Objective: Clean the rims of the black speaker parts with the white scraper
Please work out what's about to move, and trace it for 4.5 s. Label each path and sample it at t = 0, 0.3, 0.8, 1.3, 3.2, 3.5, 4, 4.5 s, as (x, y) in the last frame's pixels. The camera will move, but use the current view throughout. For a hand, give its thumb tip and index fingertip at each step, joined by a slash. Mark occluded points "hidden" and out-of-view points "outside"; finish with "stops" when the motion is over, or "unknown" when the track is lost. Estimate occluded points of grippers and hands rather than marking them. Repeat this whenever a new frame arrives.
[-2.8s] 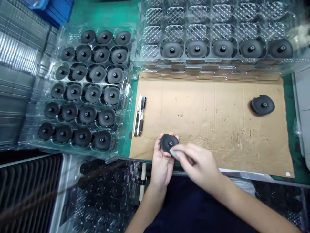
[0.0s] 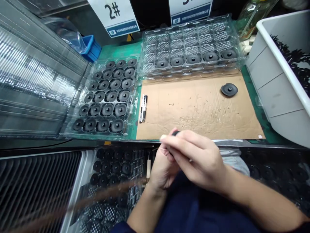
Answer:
black round speaker part: (175, 135) (180, 149) (181, 154) (179, 148) hidden (179, 154) (183, 149) (183, 151)
white wedge-shaped scraper: (163, 138) (186, 134) (201, 158) (183, 140) (175, 139) (187, 126) stops
left hand: (179, 150)/(175, 131) (172, 154)/(175, 132) (165, 154)/(179, 136) (177, 156)/(173, 134) unknown
right hand: (180, 152)/(166, 143) (198, 148)/(186, 142) (198, 154)/(192, 148) (198, 150)/(187, 140) (182, 144)/(171, 145) (190, 126)/(185, 121) (198, 144)/(191, 143) (198, 153)/(190, 145)

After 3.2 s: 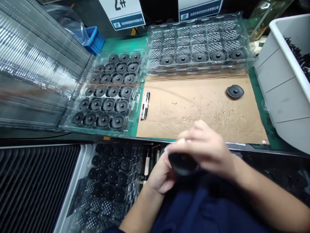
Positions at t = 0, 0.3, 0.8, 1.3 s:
white wedge-shaped scraper: (180, 141) (189, 127) stops
right hand: (186, 146)/(174, 147) (193, 127)/(188, 122) (199, 146)/(192, 144) (200, 156)/(193, 147)

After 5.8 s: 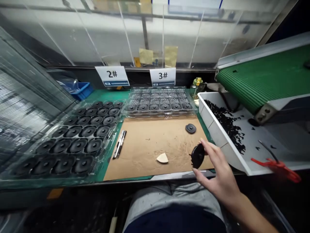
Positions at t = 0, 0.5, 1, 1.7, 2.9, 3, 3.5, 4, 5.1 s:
black round speaker part: (198, 156) (179, 164) (167, 166) (154, 159) (156, 162) (156, 162) (155, 164) (154, 175) (159, 182)
right hand: (197, 166)/(203, 141) (178, 175)/(181, 155) (169, 171)/(162, 164) (169, 162)/(166, 158) (170, 164)/(167, 159) (170, 165)/(167, 160) (170, 168)/(167, 162) (171, 180)/(167, 174) (178, 188)/(174, 182)

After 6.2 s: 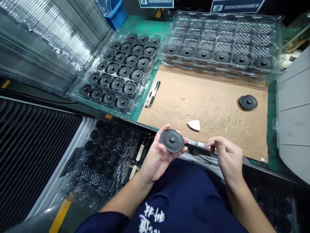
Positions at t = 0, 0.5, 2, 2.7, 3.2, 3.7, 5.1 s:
black round speaker part: (172, 140) (159, 135) (188, 139) (195, 155) (197, 163) hidden (185, 149)
white wedge-shaped scraper: (194, 125) (185, 140) (211, 154) (194, 148) (184, 153) (179, 149) (180, 139)
left hand: (165, 143)/(169, 126) (145, 130)/(161, 123) (184, 142)/(185, 125) (196, 160)/(194, 135) (201, 160)/(202, 144) unknown
right hand: (212, 140)/(205, 143) (183, 143)/(182, 137) (213, 153)/(209, 145) (200, 159)/(191, 152) (203, 156)/(190, 152) (200, 148)/(184, 142) (196, 147)/(187, 136)

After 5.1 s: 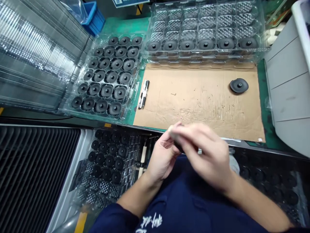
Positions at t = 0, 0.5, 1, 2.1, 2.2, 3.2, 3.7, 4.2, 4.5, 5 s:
black round speaker part: (180, 144) (186, 152) (179, 144) (182, 146) (177, 147) (172, 138) (174, 135) (176, 132) (182, 138) (180, 147)
white wedge-shaped scraper: (173, 135) (173, 139) (198, 125) (184, 133) (171, 144) (170, 128) (204, 130) (165, 138) (184, 148) (194, 126)
left hand: (183, 144)/(179, 124) (182, 144)/(186, 134) (174, 143)/(182, 129) (177, 143)/(186, 136) (185, 144)/(186, 130) (165, 144)/(169, 123) (171, 144)/(172, 120) (180, 144)/(178, 122) (180, 145)/(181, 123) (169, 146)/(184, 132)
right hand: (189, 140)/(177, 131) (191, 142)/(177, 140) (200, 125)/(194, 121) (189, 137)/(176, 136) (188, 141)/(173, 143) (184, 139)/(171, 132) (203, 133)/(199, 120) (181, 148)/(168, 140) (196, 154)/(183, 148) (199, 128)/(192, 122)

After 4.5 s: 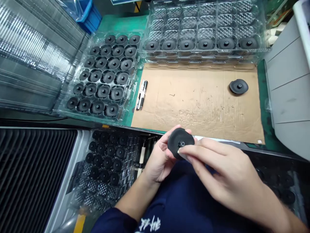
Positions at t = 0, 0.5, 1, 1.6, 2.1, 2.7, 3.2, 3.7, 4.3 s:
black round speaker part: (181, 144) (179, 152) (182, 154) (175, 146) (181, 156) (179, 156) (178, 156) (175, 156) (165, 142)
white wedge-shaped scraper: (184, 155) (194, 130) (213, 135) (198, 166) (183, 148) (182, 143) (204, 140) (162, 146) (190, 125)
left hand: (179, 151)/(180, 127) (168, 153)/(184, 136) (171, 157)/(186, 137) (178, 157)/(174, 130) (177, 157)/(185, 138) (181, 161)/(186, 140) (164, 158)/(185, 138) (170, 151)/(180, 139) (148, 138)/(171, 129)
right hand: (196, 161)/(183, 155) (199, 132)/(192, 126) (213, 139)/(208, 127) (201, 158)/(193, 155) (190, 150)/(174, 153) (195, 144)/(182, 148) (207, 140)/(202, 135) (181, 146)/(167, 143) (197, 129)/(191, 124)

